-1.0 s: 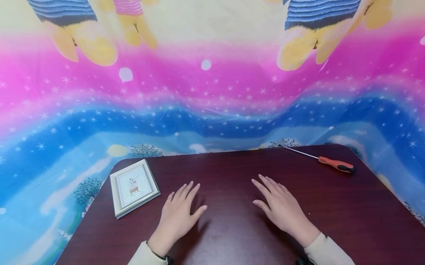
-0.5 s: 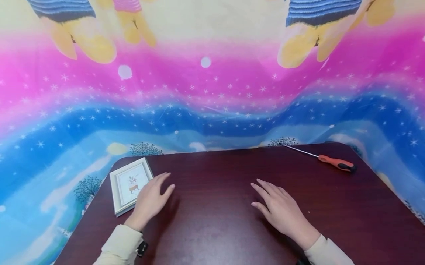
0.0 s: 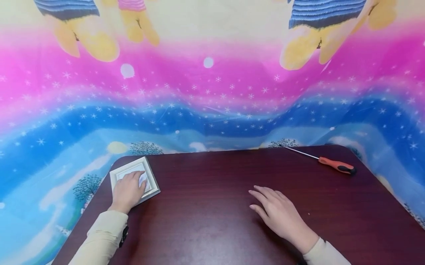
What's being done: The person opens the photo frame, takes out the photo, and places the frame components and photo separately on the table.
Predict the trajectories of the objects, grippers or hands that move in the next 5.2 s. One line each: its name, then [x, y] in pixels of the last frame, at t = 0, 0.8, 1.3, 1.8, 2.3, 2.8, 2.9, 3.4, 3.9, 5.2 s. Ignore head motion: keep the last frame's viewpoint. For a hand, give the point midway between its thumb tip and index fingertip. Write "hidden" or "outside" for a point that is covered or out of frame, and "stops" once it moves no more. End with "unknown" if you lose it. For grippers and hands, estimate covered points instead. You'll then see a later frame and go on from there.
white photo frame: [134, 185] [134, 185] [136, 185] [150, 184] [162, 182] [174, 181] [176, 181] [186, 181] [197, 181] [219, 179]
left hand: [145, 177] [116, 190] [120, 192] [131, 186] [143, 183] [156, 180] [158, 181] [167, 180] [178, 180] [200, 177]

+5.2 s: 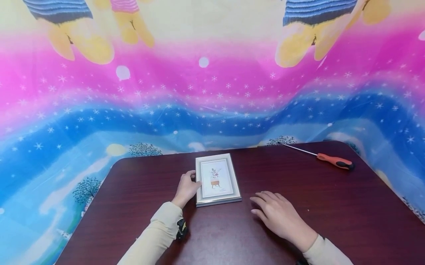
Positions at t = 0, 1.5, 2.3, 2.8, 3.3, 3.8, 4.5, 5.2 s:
white photo frame: [217, 179] [221, 178] [220, 175] [221, 173] [219, 171] [216, 167] [218, 160] [221, 160]
left hand: [199, 177] [204, 175] [203, 170] [205, 163] [208, 155] [211, 149] [216, 151] [221, 153]

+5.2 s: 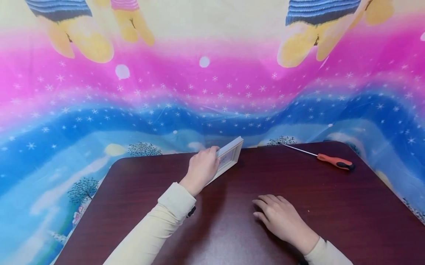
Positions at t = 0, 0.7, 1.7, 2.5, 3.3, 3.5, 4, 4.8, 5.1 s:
white photo frame: [221, 160] [227, 163] [228, 174] [228, 179] stops
left hand: [221, 154] [229, 164] [236, 185] [236, 196] [236, 199] [236, 199] [233, 197] [232, 195] [227, 191]

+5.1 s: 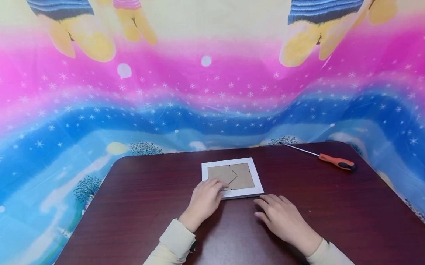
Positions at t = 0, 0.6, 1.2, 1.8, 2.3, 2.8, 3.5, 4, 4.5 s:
left hand: [228, 190] [219, 190] [212, 187] [211, 186] [211, 188] [211, 188] [207, 186] stops
right hand: [257, 208] [258, 208] [262, 203] [278, 178] [304, 164] [321, 157] [336, 158] [335, 162] [335, 163]

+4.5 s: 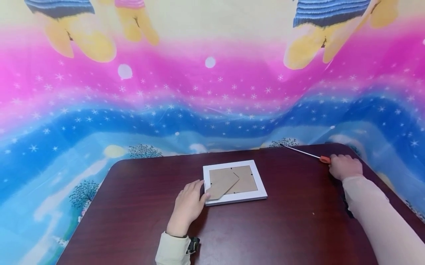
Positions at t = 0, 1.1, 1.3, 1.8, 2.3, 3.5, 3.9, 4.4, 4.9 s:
orange-handled screwdriver: [323, 159] [325, 160] [325, 160] [325, 163] [314, 166] [267, 170] [259, 173] [255, 172] [254, 171]
right hand: [337, 164] [337, 165] [337, 166] [338, 171] [325, 173] [275, 173] [267, 174] [263, 173] [263, 170]

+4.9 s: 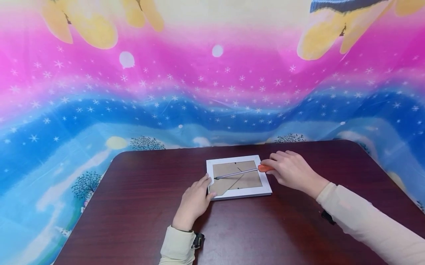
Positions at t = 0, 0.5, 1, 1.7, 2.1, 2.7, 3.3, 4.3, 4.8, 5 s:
orange-handled screwdriver: [261, 169] [261, 171] [257, 164] [246, 160] [241, 159] [256, 167] [247, 160] [219, 155] [217, 155] [228, 158]
right hand: [269, 167] [270, 171] [266, 161] [257, 156] [251, 156] [265, 167] [257, 160] [219, 163] [217, 164] [228, 158]

